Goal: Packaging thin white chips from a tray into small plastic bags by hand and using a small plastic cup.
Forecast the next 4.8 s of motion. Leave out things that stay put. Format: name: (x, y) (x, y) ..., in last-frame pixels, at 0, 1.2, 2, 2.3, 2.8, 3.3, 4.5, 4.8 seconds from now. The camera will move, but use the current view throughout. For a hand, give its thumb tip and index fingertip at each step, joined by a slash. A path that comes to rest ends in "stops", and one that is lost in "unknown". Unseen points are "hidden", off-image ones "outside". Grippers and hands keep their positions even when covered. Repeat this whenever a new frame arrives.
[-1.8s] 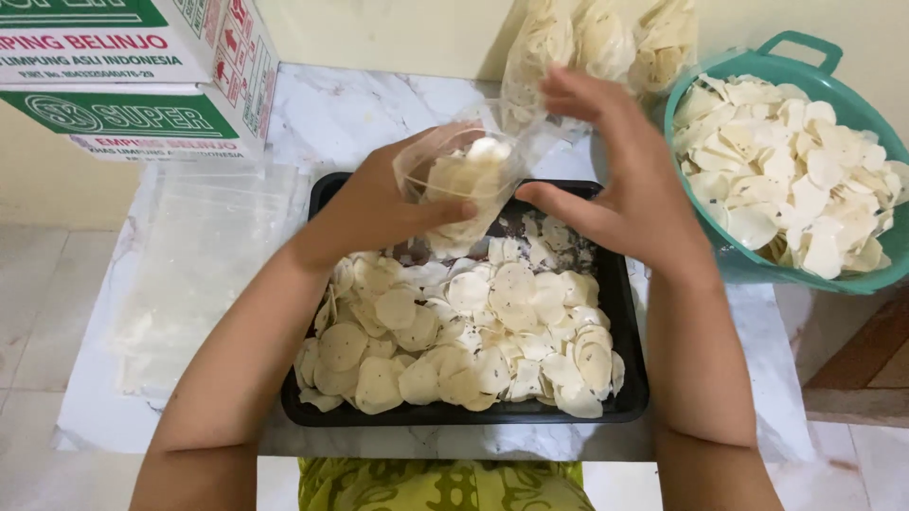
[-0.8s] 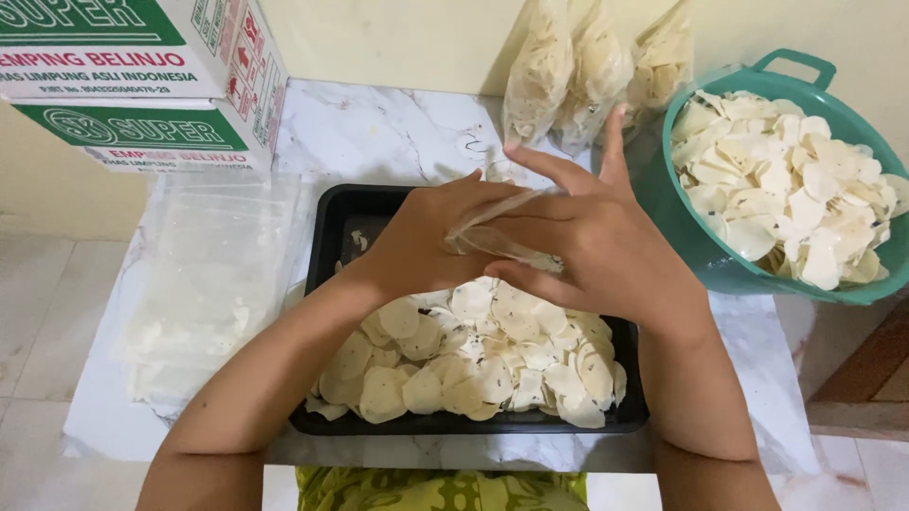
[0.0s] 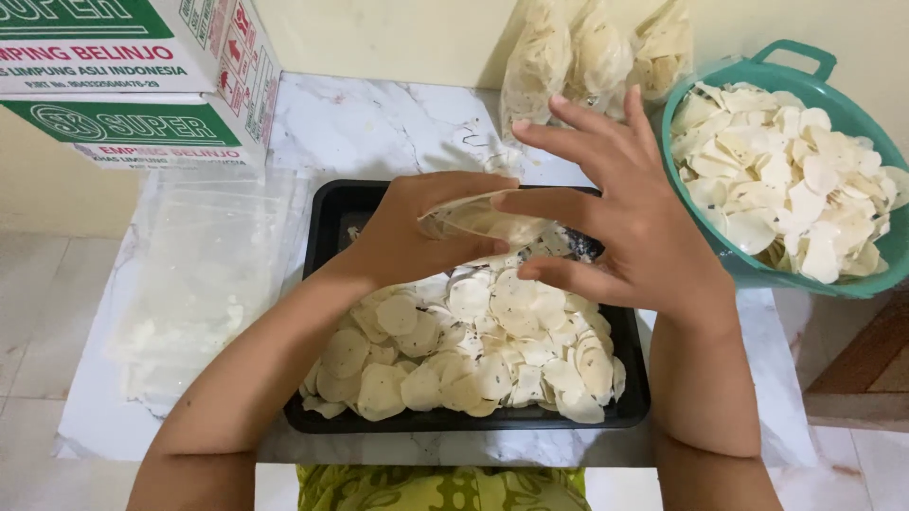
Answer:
right hand: (508, 281)/(501, 207) (513, 259)/(514, 221) (492, 271)/(490, 211) (488, 288)/(482, 230) (508, 276)/(494, 215) (504, 262)/(492, 198) (521, 257)/(489, 233) (515, 244)/(497, 215)

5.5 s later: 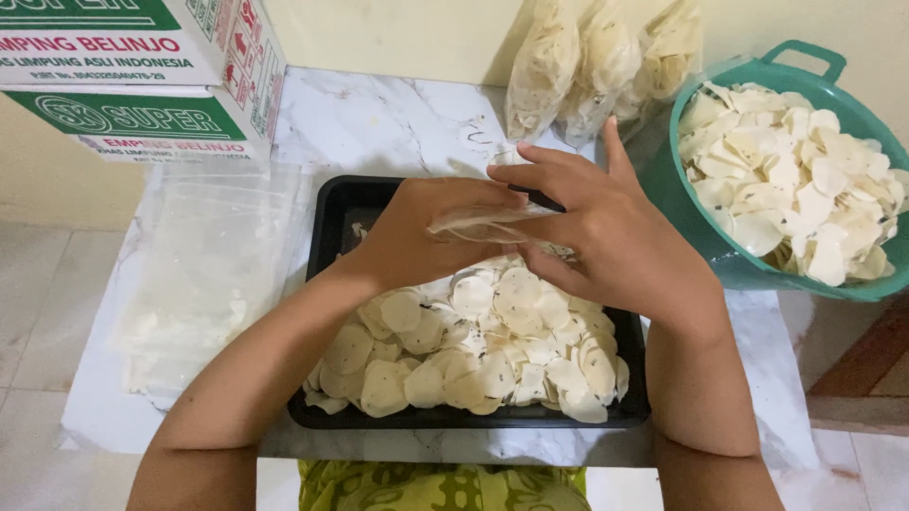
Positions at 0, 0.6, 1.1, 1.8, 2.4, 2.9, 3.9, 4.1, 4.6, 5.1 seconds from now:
clear plastic bag filled with chips: (490, 229) (477, 220) (482, 213) (477, 215) (478, 216) (478, 218) (475, 221) (478, 221) (478, 223) (481, 215)
left hand: (508, 255)/(520, 205) (497, 218)/(506, 190) (487, 208)/(492, 178) (484, 213)/(491, 179) (487, 211)/(490, 178) (489, 213)/(490, 180) (493, 224)/(494, 199) (484, 216)/(493, 187) (478, 216)/(489, 192) (470, 197)/(473, 189)
right hand: (533, 256)/(504, 231) (542, 227)/(522, 214) (539, 205)/(547, 192) (537, 197)/(535, 195) (538, 200)/(543, 193) (521, 206)/(523, 188) (517, 202)/(517, 199) (520, 198)/(518, 189) (527, 197)/(524, 191) (539, 187)/(537, 182)

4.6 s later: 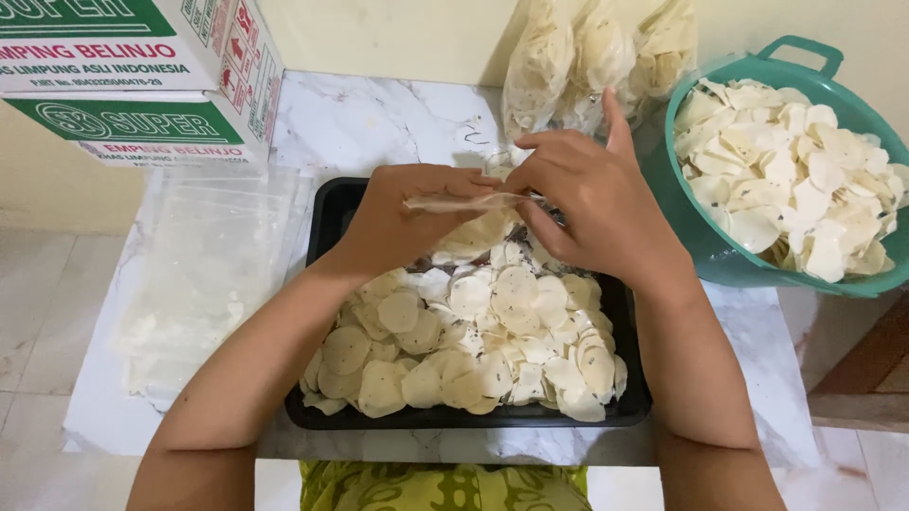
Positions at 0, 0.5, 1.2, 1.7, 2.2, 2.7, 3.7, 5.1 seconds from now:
clear plastic bag filled with chips: (474, 223) (478, 215) (482, 214) (499, 191) (499, 159) (489, 45) (497, 55) (486, 61)
left hand: (475, 216)/(485, 192) (467, 197)/(469, 189) (461, 188)/(473, 168) (503, 227)/(468, 131) (480, 189)/(439, 88) (472, 69)/(465, 30) (493, 61)/(484, 28) (463, 105)/(462, 69)
right hand: (523, 197)/(520, 191) (535, 187)/(533, 181) (525, 176)/(514, 177) (544, 144)/(543, 147) (500, 217)/(497, 132) (480, 91)/(529, 36) (470, 167)/(509, 101) (511, 160)/(502, 138)

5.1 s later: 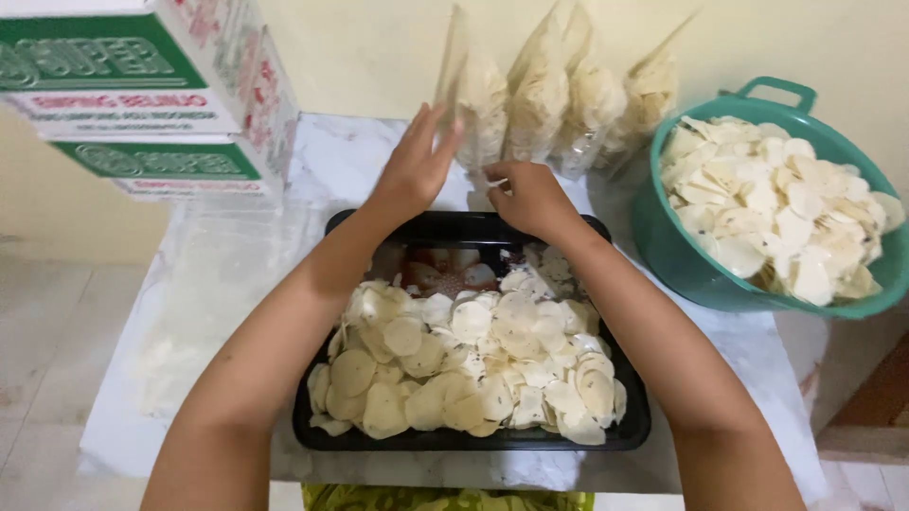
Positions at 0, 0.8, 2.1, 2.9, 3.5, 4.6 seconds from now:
empty clear plastic zip bag: (220, 295) (224, 316) (434, 268) (466, 284) (452, 285) (446, 268)
left hand: (450, 146)/(448, 114) (281, 258)/(178, 201) (406, 206)/(450, 165) (420, 226)/(470, 199) (455, 249)/(501, 210) (494, 318)/(543, 231)
right hand: (496, 192)/(488, 172) (363, 245)/(348, 204) (533, 254)/(518, 238) (554, 285)/(519, 259) (519, 274)/(500, 270) (540, 275)/(531, 259)

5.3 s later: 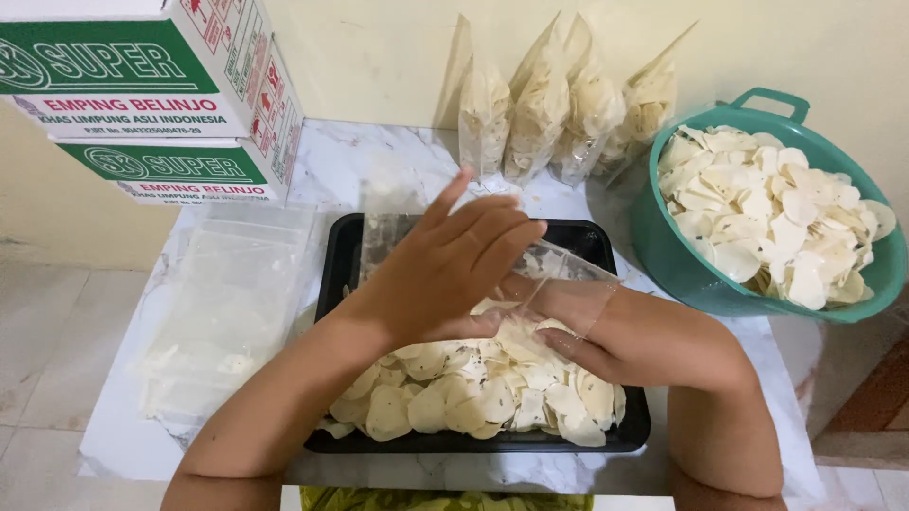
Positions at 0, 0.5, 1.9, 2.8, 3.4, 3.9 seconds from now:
empty clear plastic zip bag: (490, 277) (499, 294) (571, 277) (578, 276) (578, 276) (551, 241)
left hand: (500, 316)/(536, 224) (508, 367)/(562, 273) (437, 216)/(434, 210) (447, 219)/(446, 222) (441, 219)/(432, 226) (438, 186)/(420, 201)
right hand: (550, 340)/(533, 323) (508, 340)/(512, 340) (556, 322)/(522, 236) (556, 321)/(522, 236) (561, 328)/(529, 227) (521, 289)/(517, 175)

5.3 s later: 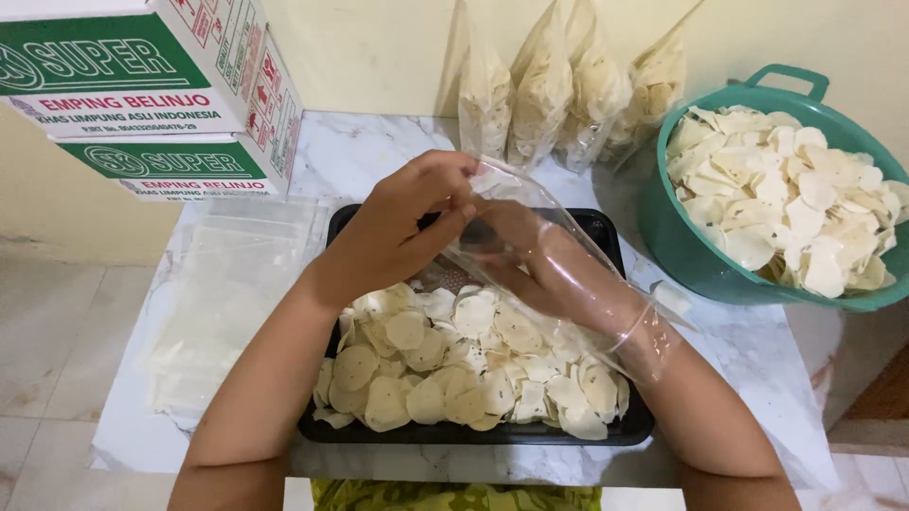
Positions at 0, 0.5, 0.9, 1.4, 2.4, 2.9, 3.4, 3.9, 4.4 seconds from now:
empty clear plastic zip bag: (557, 265) (551, 270) (544, 273) (537, 285) (534, 290) (535, 290) (537, 290) (491, 272) (472, 234)
left hand: (467, 213)/(462, 214) (464, 220)/(488, 196) (454, 191)/(481, 170) (447, 189)/(480, 209) (449, 184)/(486, 223) (443, 180)/(481, 217) (479, 336)/(487, 179) (382, 305)/(438, 165) (441, 278)/(464, 143)
right hand: (485, 260)/(466, 218) (475, 265)/(448, 249) (477, 267)/(476, 263) (466, 287)/(451, 226) (474, 298)/(432, 259) (469, 297)/(439, 232) (462, 297)/(424, 269) (515, 302)/(469, 281) (594, 222)/(590, 233)

